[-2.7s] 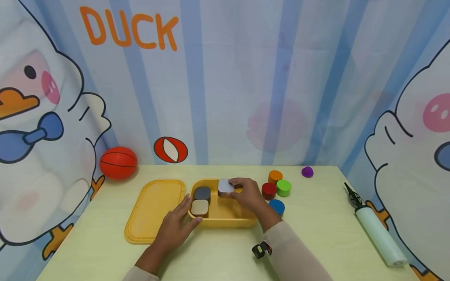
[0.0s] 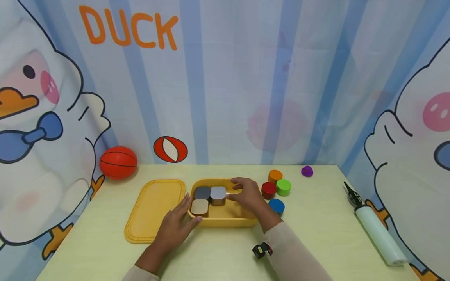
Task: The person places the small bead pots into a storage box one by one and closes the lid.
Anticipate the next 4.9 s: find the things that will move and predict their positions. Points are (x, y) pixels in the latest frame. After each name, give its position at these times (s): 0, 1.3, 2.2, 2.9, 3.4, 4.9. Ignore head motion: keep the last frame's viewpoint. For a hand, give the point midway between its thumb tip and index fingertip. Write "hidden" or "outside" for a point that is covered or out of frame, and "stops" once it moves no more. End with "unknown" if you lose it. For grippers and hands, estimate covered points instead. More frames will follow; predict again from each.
blue round bead pot: (277, 207) (277, 207) (277, 207) (275, 207) (275, 207) (279, 194)
right hand: (228, 184) (263, 186) (273, 198) (274, 202) (274, 202) (278, 191)

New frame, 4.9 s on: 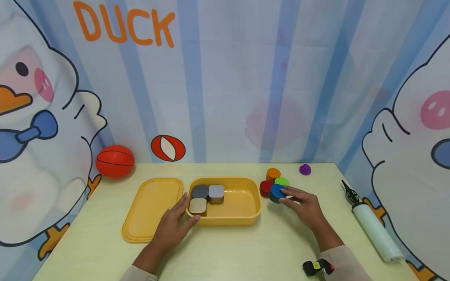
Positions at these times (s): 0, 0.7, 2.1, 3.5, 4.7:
blue round bead pot: (278, 193) (268, 187) (232, 197) (221, 206) (215, 207)
right hand: (277, 190) (269, 185) (234, 193) (223, 201) (219, 203)

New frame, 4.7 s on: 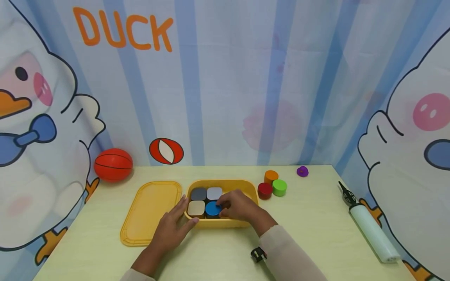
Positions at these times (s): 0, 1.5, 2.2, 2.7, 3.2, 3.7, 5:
right hand: (218, 205) (243, 184) (260, 184) (260, 185) (260, 186) (262, 186) (263, 183)

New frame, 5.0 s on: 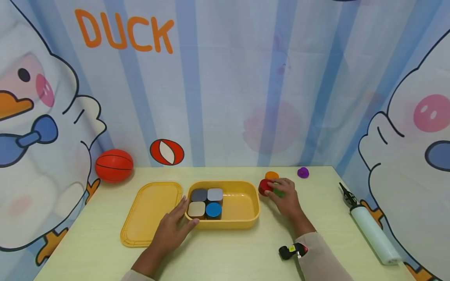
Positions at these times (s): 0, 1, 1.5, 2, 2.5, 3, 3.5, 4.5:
red round bead pot: (265, 187) (262, 178) (248, 180) (241, 183) (236, 187) (234, 189) (231, 192) (230, 194)
right hand: (264, 184) (260, 176) (247, 179) (240, 181) (236, 184) (233, 186) (231, 188) (230, 191)

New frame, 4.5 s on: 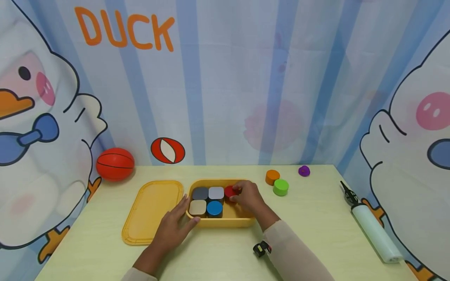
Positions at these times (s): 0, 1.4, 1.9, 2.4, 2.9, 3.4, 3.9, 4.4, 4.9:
right hand: (231, 189) (240, 180) (255, 180) (270, 179) (275, 181) stops

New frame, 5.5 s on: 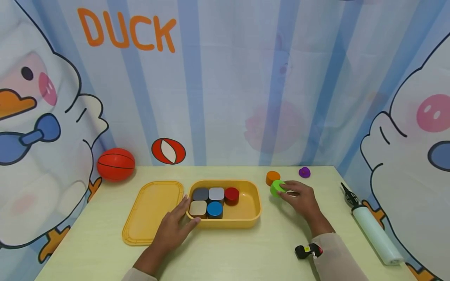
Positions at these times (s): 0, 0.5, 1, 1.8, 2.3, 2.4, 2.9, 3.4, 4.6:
green round bead pot: (278, 188) (274, 184) (265, 185) (243, 195) (236, 204) (236, 204) (233, 207) stops
right hand: (275, 185) (272, 182) (263, 182) (243, 193) (236, 199) (235, 200) (233, 202) stops

